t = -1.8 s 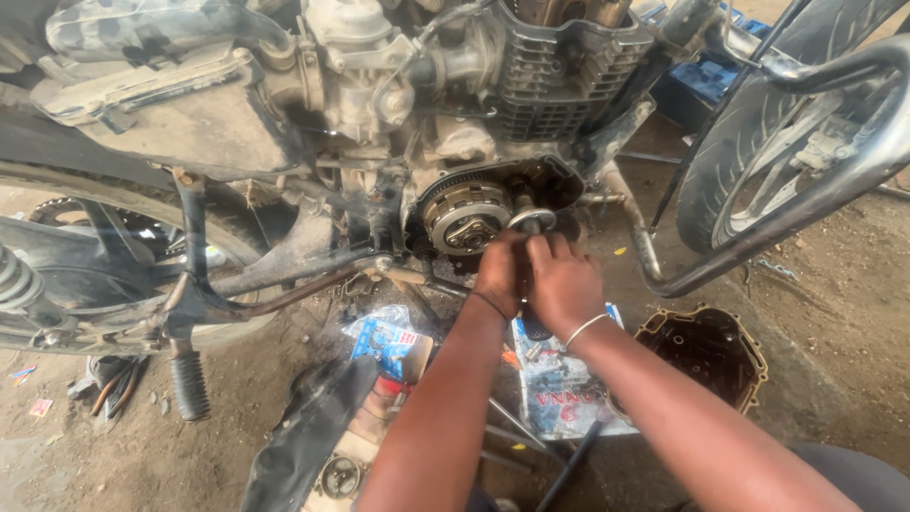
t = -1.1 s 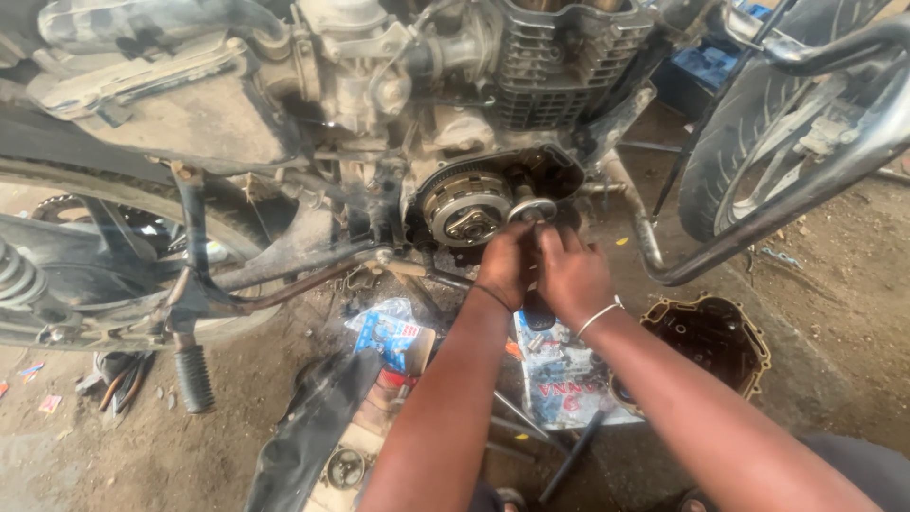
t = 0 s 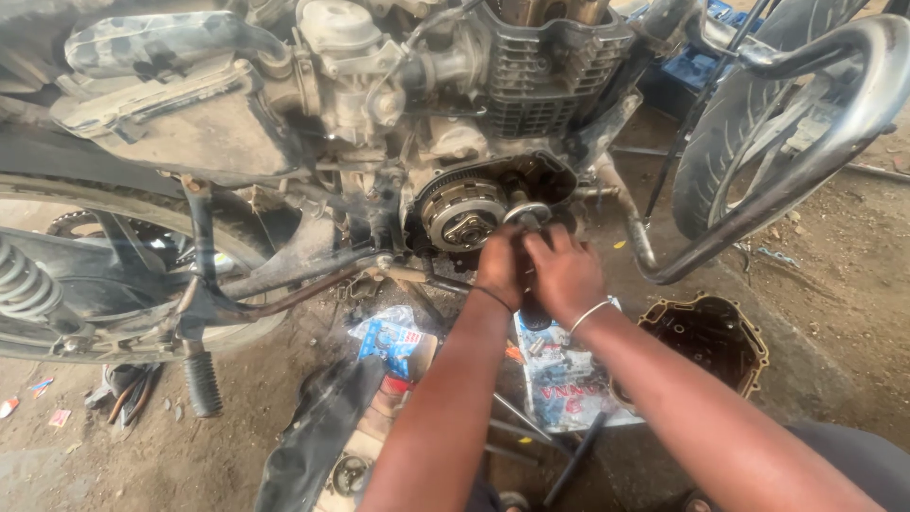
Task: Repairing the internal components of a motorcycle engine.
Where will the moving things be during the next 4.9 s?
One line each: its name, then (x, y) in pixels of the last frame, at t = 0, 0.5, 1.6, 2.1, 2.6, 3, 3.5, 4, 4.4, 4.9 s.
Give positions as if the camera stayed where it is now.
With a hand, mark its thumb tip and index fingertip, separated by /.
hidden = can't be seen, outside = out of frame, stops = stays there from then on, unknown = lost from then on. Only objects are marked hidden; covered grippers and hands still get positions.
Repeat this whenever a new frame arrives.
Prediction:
short tubular steel socket: (529, 230) (535, 242) (557, 242) (553, 237) (554, 234) (553, 239) (554, 234) (551, 234) stops
left hand: (518, 224)/(535, 225) (531, 221)/(542, 222) (552, 228)/(556, 221) (552, 228)/(556, 226) (556, 220)/(558, 227) (549, 216)/(541, 219) (546, 225)/(553, 228) (540, 229)/(551, 231) stops
right hand: (533, 275)/(528, 240) (545, 250)/(557, 227) (595, 221)/(589, 231) (588, 233)/(602, 229) (604, 330)/(605, 299) (554, 266)/(568, 231) (559, 247)/(569, 243) (553, 257)/(559, 233) (546, 257)/(557, 231) (549, 263)/(549, 234)

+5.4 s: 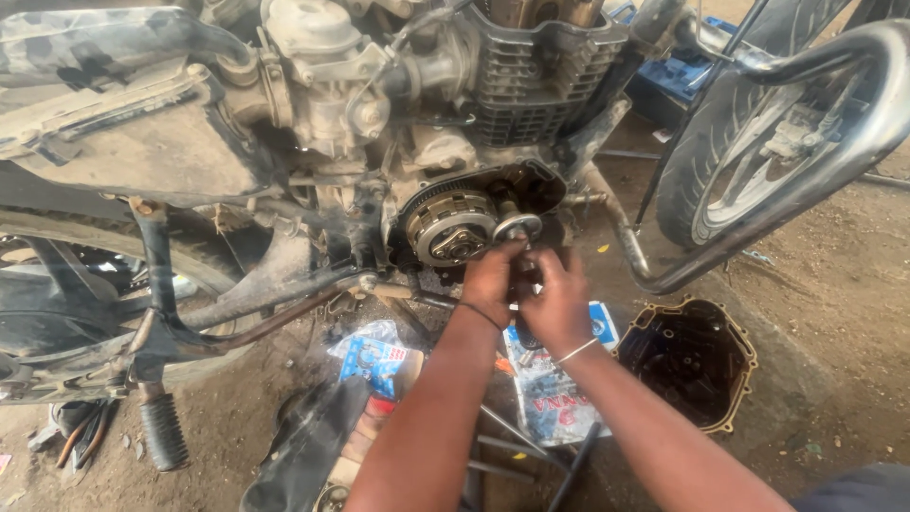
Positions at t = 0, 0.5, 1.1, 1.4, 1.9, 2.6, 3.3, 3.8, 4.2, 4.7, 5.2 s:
short tubular steel socket: (525, 252) (528, 260) (521, 257) (527, 252) (527, 255) (521, 253) (525, 260) (522, 255) (526, 258) (543, 275) (519, 245)
left hand: (522, 239)/(523, 239) (529, 241)/(522, 242) (513, 246)/(519, 248) (511, 241)/(520, 250) (514, 249)/(522, 259) (516, 250)/(519, 250) (524, 241)/(519, 248) (510, 244)/(523, 251) (504, 247)/(517, 247) (497, 243)/(511, 235) (500, 246)/(514, 241)
right hand: (526, 280)/(528, 255) (523, 275)/(533, 257) (525, 269)/(527, 247) (540, 249)/(529, 254) (546, 253)/(531, 260) (528, 261)/(535, 255) (520, 268)/(524, 253) (536, 245)/(526, 259) (522, 257)/(524, 254) (556, 258)/(547, 259) (519, 260)/(513, 232)

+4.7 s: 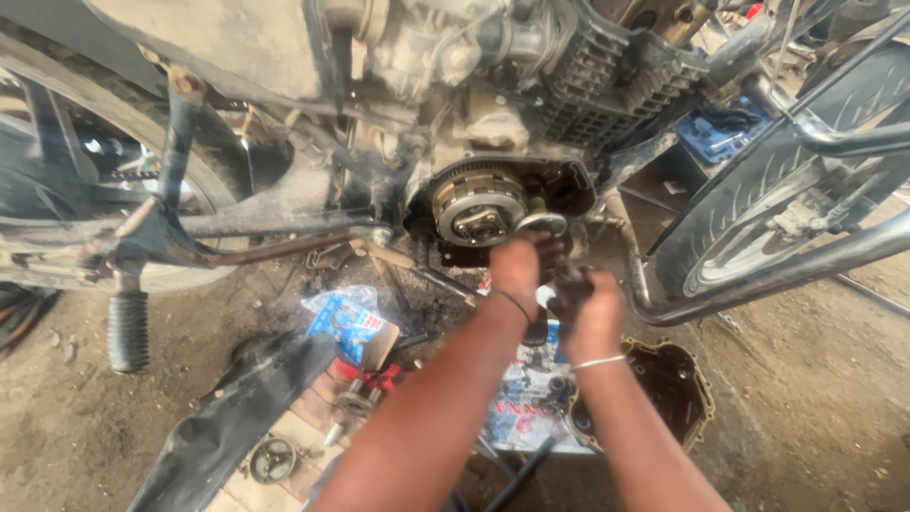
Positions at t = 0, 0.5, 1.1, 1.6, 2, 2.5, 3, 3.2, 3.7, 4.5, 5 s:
short tubular steel socket: (567, 280) (554, 245) (557, 242) (599, 255) (563, 255) (585, 262) (624, 235) (602, 223) (624, 287) (600, 259) (597, 257)
left hand: (531, 238)/(546, 234) (536, 241)/(549, 241) (539, 241)/(544, 236) (586, 233)/(597, 220) (540, 244)/(549, 238) (530, 230)/(527, 244) (540, 234)/(541, 249) (539, 236)/(537, 253) (541, 242)/(537, 251) (575, 225)/(592, 223) (578, 232)/(596, 228)
right hand: (586, 267)/(575, 266) (549, 259)/(550, 231) (551, 252)/(553, 236) (606, 246)/(599, 235) (590, 247)/(577, 253) (589, 263)/(595, 263) (616, 236)/(636, 227) (605, 229)/(628, 221) (618, 299)/(640, 290) (588, 278)/(601, 252) (589, 275)/(591, 251)

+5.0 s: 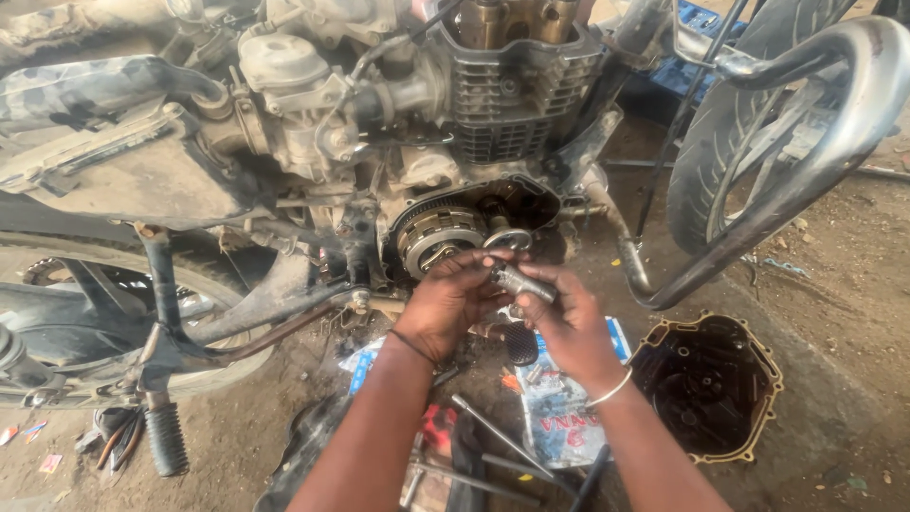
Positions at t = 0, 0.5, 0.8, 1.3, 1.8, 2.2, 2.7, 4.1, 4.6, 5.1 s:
short tubular steel socket: (522, 282) (540, 289) (540, 271) (517, 269) (430, 465) outside outside outside outside outside
flat steel chisel: (513, 466) (513, 466) (513, 466) (517, 463) (521, 460) (524, 457) (524, 463) (484, 491) (482, 486) (487, 492)
left hand: (490, 265)/(510, 255) (514, 266)/(534, 252) (519, 249)/(535, 243) (503, 259)/(509, 255) (421, 469)/(406, 449) outside outside/(399, 503) outside/(411, 499) outside/(404, 506) outside/(393, 508)
right hand: (520, 302)/(520, 275) (527, 302)/(537, 284) (541, 286)/(545, 272) (542, 280)/(537, 263) (448, 475)/(431, 451) (507, 475)/(494, 453) (485, 461)/(479, 440) outside/(418, 501) (419, 510)/(424, 497) outside/(417, 504)

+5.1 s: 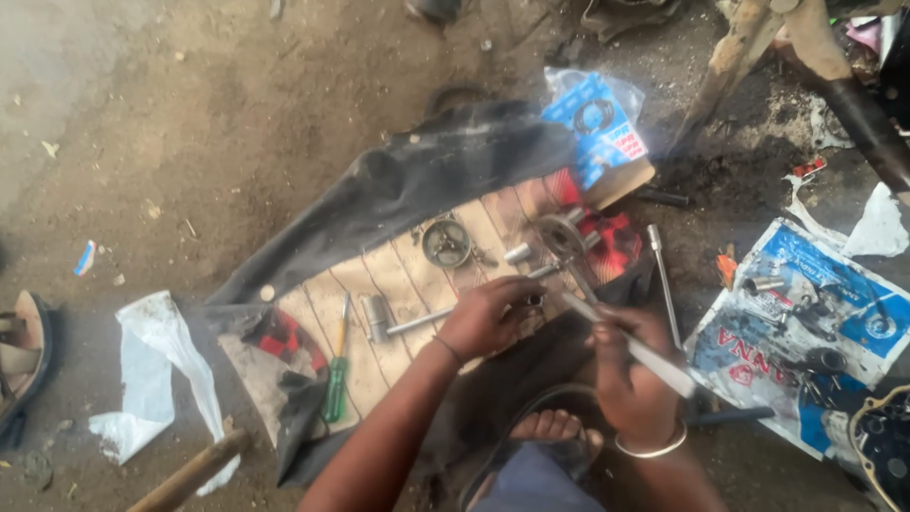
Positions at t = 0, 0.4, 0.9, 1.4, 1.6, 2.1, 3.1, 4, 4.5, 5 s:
flat steel chisel: (628, 344) (650, 323) (680, 356) (657, 352) (603, 337) (579, 330) (593, 329) (597, 347) (619, 359) (609, 342)
right hand: (595, 327)/(599, 314) (608, 306)/(608, 301) (623, 318)/(618, 305) (602, 318)/(608, 306) (586, 325)/(594, 313) (576, 325)/(580, 316) (584, 322)/(580, 319) (593, 336)/(588, 325) (595, 336)/(594, 326) (599, 336)/(597, 325)

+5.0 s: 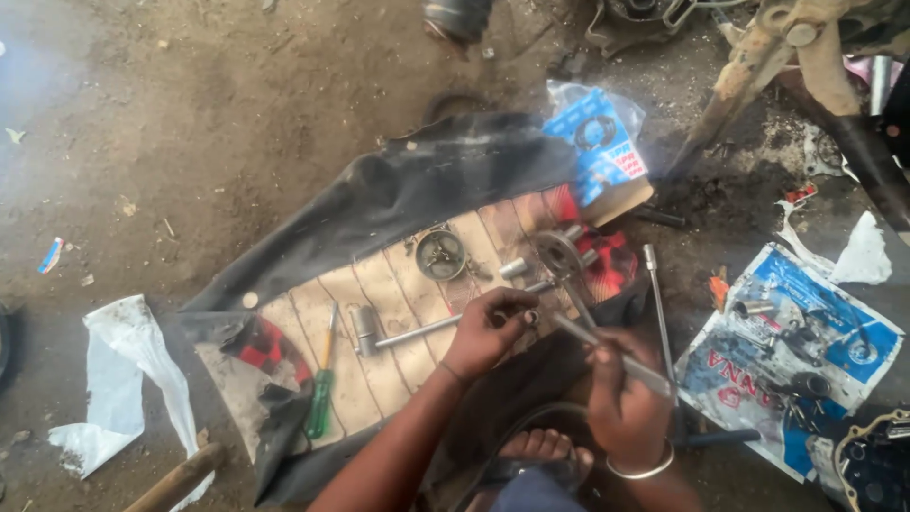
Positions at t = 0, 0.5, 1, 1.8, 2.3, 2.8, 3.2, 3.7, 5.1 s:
flat steel chisel: (611, 354) (608, 350) (620, 356) (621, 325) (613, 346) (597, 325) (591, 329) (611, 329) (603, 348)
left hand: (528, 319)/(534, 303) (532, 325)/(535, 306) (532, 322)/(524, 285) (537, 331)/(537, 299) (530, 326)/(536, 299) (530, 322)/(536, 300) (530, 318)/(535, 296) (533, 324)/(537, 302) (545, 335)/(555, 289)
right hand: (601, 348)/(599, 336) (594, 338)/(592, 328) (605, 337)/(598, 325) (598, 322)/(591, 318) (603, 340)/(597, 330) (586, 323)/(583, 319) (576, 312)/(574, 310) (587, 315)/(584, 314) (591, 341)/(591, 334)

